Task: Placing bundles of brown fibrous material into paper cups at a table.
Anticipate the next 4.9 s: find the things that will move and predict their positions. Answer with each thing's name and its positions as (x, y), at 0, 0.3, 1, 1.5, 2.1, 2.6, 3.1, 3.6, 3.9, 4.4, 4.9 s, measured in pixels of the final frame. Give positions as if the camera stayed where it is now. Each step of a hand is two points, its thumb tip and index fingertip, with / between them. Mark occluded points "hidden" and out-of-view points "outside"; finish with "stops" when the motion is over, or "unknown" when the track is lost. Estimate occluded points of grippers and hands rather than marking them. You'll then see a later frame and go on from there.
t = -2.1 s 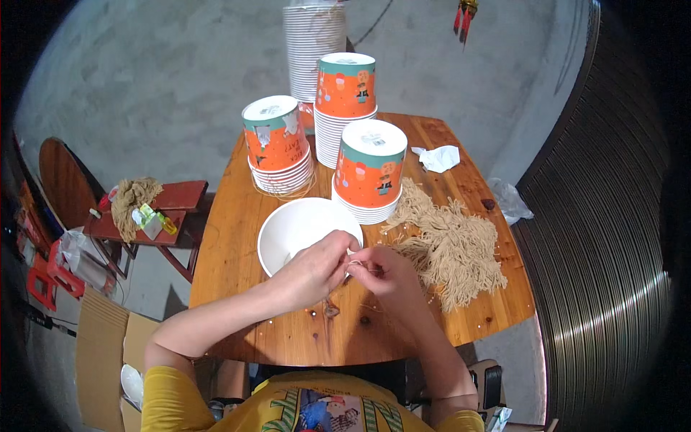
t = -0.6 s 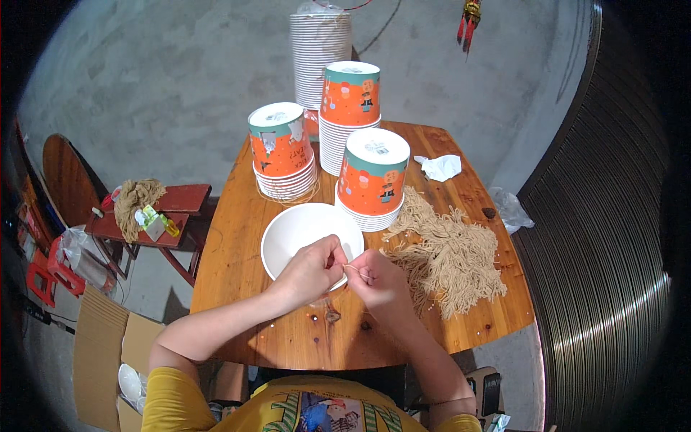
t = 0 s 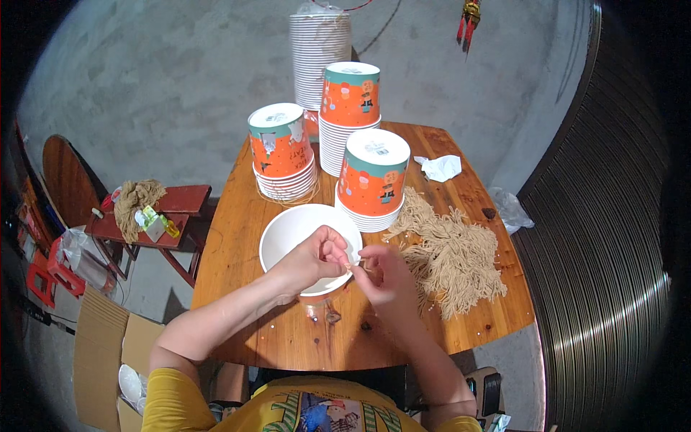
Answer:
orange Halloween paper bucket: (309, 248) (311, 249) (309, 248) (311, 248) (318, 250) (336, 257) (332, 257) (332, 256) (322, 248) (304, 247) (301, 245)
piece of brown twine: (352, 266) (352, 267) (353, 260) (355, 265) (366, 278) (342, 278) (327, 271) (327, 267) (341, 225) (358, 233) (339, 232)
left hand: (345, 271)/(343, 248) (346, 270)/(347, 248) (348, 269)/(349, 253) (347, 271)/(348, 254) (347, 295)/(333, 281) (327, 309)/(321, 302) (338, 311)/(336, 297) (324, 299)/(319, 291) (267, 246)/(277, 243) (271, 234)/(281, 221) (289, 260)/(297, 247)
right hand: (356, 268)/(362, 260) (362, 269)/(362, 262) (359, 265)/(359, 265) (359, 274)/(361, 265) (389, 275)/(390, 268) (353, 254)/(357, 252) (331, 260)/(336, 259) (336, 254)/(339, 253) (413, 203)/(400, 205) (455, 251)/(441, 242) (383, 265)/(376, 260)

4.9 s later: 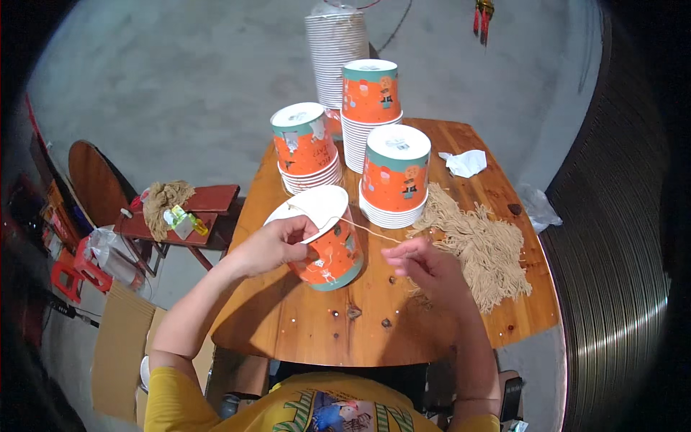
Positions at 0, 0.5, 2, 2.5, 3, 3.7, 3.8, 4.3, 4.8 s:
orange Halloween paper bucket: (321, 240) (317, 244) (334, 245) stops
piece of brown twine: (358, 227) (352, 227) (386, 248) (323, 223) (365, 261) (326, 226) (326, 225) (374, 266) (368, 252)
left hand: (309, 254)/(317, 242) (310, 266)/(326, 248) (364, 268)/(355, 257) (381, 281)/(371, 272) (354, 280)/(354, 271) (363, 269)/(363, 270) (363, 270)/(359, 273) (367, 252)/(368, 251) (376, 263)/(379, 264)
right hand: (401, 260)/(395, 254) (366, 267)/(358, 251) (421, 251)/(421, 235) (390, 272)/(389, 270) (370, 281)/(380, 279) (367, 277)/(376, 276) (366, 278)/(376, 275) (378, 278)/(383, 270) (375, 244)/(379, 245)

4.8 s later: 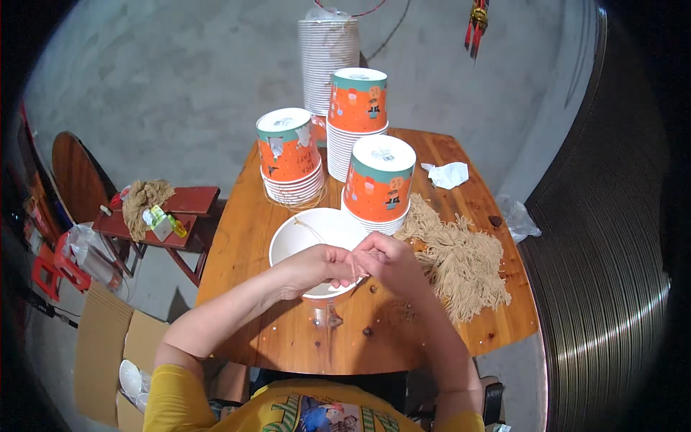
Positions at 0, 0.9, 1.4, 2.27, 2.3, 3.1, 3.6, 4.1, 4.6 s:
orange Halloween paper bucket: (320, 253) (319, 252) (321, 251) (329, 242) stops
piece of brown twine: (350, 262) (361, 280) (365, 272) (359, 273) (359, 274) (358, 272) (358, 270) (364, 267) (357, 250)
left hand: (358, 273)/(361, 274) (354, 271)/(360, 269) (353, 279)/(360, 264) (349, 272)/(350, 261) (349, 272)/(350, 262) (348, 270)/(345, 265) (349, 271)/(350, 254) (351, 269)/(351, 251) (351, 269)/(351, 248)
right hand: (358, 254)/(362, 255) (353, 283)/(358, 279) (362, 279)/(366, 272) (358, 277)/(364, 270) (358, 277)/(363, 271) (357, 278)/(362, 271) (354, 277)/(362, 270) (364, 273)/(368, 265) (367, 271)/(367, 263)

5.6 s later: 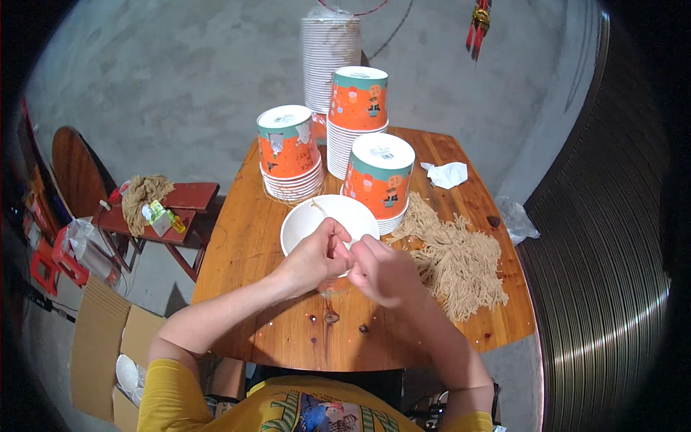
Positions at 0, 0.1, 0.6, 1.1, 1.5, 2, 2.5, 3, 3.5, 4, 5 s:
orange Halloween paper bucket: (329, 238) (329, 237) (329, 235) (340, 231) (341, 231) (341, 230) (341, 230) (339, 229) (341, 231) (341, 244) (281, 112)
piece of brown twine: (323, 211) (322, 211) (323, 213) (342, 210) (344, 212) (346, 212) (345, 213) (339, 212) (348, 223) (350, 231) hidden
left hand: (350, 262)/(345, 244) (351, 261)/(347, 243) (351, 266)/(351, 246) (349, 260)/(348, 242) (349, 261)/(348, 243) (346, 258)/(348, 245) (349, 257)/(350, 244) (353, 263)/(348, 259) (341, 259)/(336, 257) (339, 276)/(330, 279) (268, 112)/(238, 79)
right hand: (355, 270)/(360, 257) (353, 267)/(362, 255) (355, 255)/(361, 263) (359, 261)/(360, 265) (362, 255)/(361, 263) (362, 251)/(363, 258) (360, 261)/(362, 261) (361, 259)/(364, 261) (379, 257)/(382, 254) (358, 245)/(362, 245) (311, 140)/(309, 144)

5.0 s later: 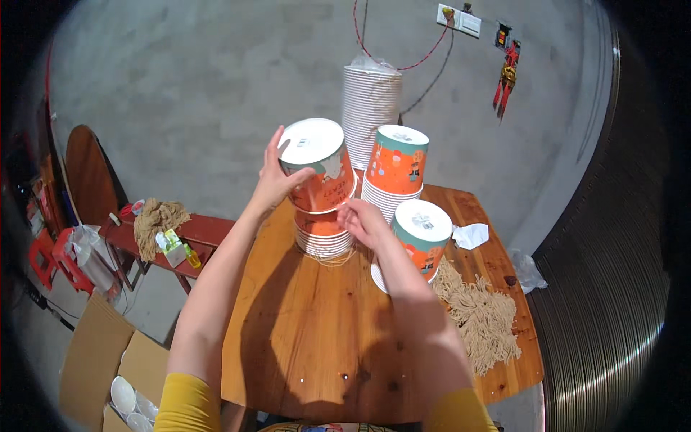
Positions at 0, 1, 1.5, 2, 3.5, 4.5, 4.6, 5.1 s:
orange Halloween paper bucket: (317, 166) (322, 196) stops
orange Halloween paper bucket: (416, 240) (418, 212) (455, 268) (375, 316) (367, 309) stops
piece of brown twine: hidden hidden hidden hidden (415, 325) (384, 342) (384, 337) (387, 333)
left hand: (311, 169)/(279, 127) (357, 253)/(354, 237) (411, 267)/(416, 254) (340, 324)/(348, 318) (362, 346)/(362, 339) (366, 332)/(366, 328) (368, 334)/(367, 329) (375, 337)/(377, 330)
right hand: (346, 199)/(344, 203) (418, 210)/(423, 192) (483, 325)/(495, 275) (445, 341)/(444, 331) (409, 342)/(408, 342) (382, 345)/(385, 340) (384, 339)/(391, 335) (388, 332)/(396, 331)

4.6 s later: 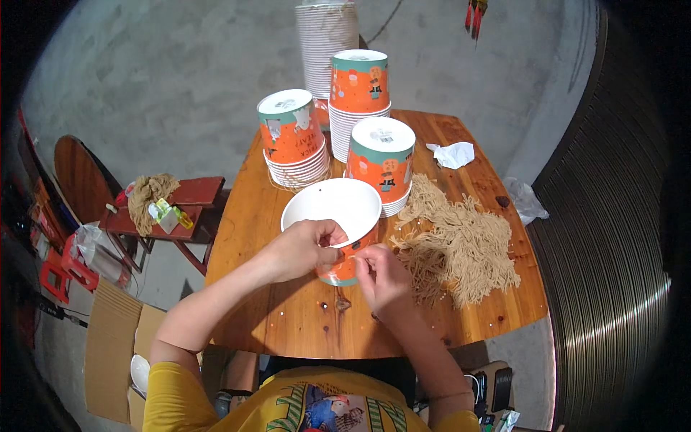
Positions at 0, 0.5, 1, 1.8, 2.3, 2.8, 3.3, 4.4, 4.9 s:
orange Halloween paper bucket: (334, 231) (338, 229) (342, 230) (340, 228) (345, 234) (347, 235) (334, 238) (334, 244) (335, 246)
piece of brown twine: (355, 258) (360, 254) (367, 254) (361, 251) (382, 260) (382, 240) (371, 245) (387, 250) (376, 267)
left hand: (339, 256)/(339, 251) (347, 259)/(351, 253) (353, 262)/(353, 255) (355, 256)/(353, 248) (379, 256)/(374, 261) (374, 236)/(368, 236) (373, 256)/(378, 248) (379, 261)/(380, 265) (377, 262)/(380, 257)
right hand: (356, 261)/(362, 255) (362, 254)/(368, 251) (369, 259)/(378, 254) (359, 254)/(371, 250) (386, 264)/(389, 263) (393, 244)/(391, 236) (376, 242)/(371, 246) (392, 260)/(393, 255) (372, 273)/(380, 267)

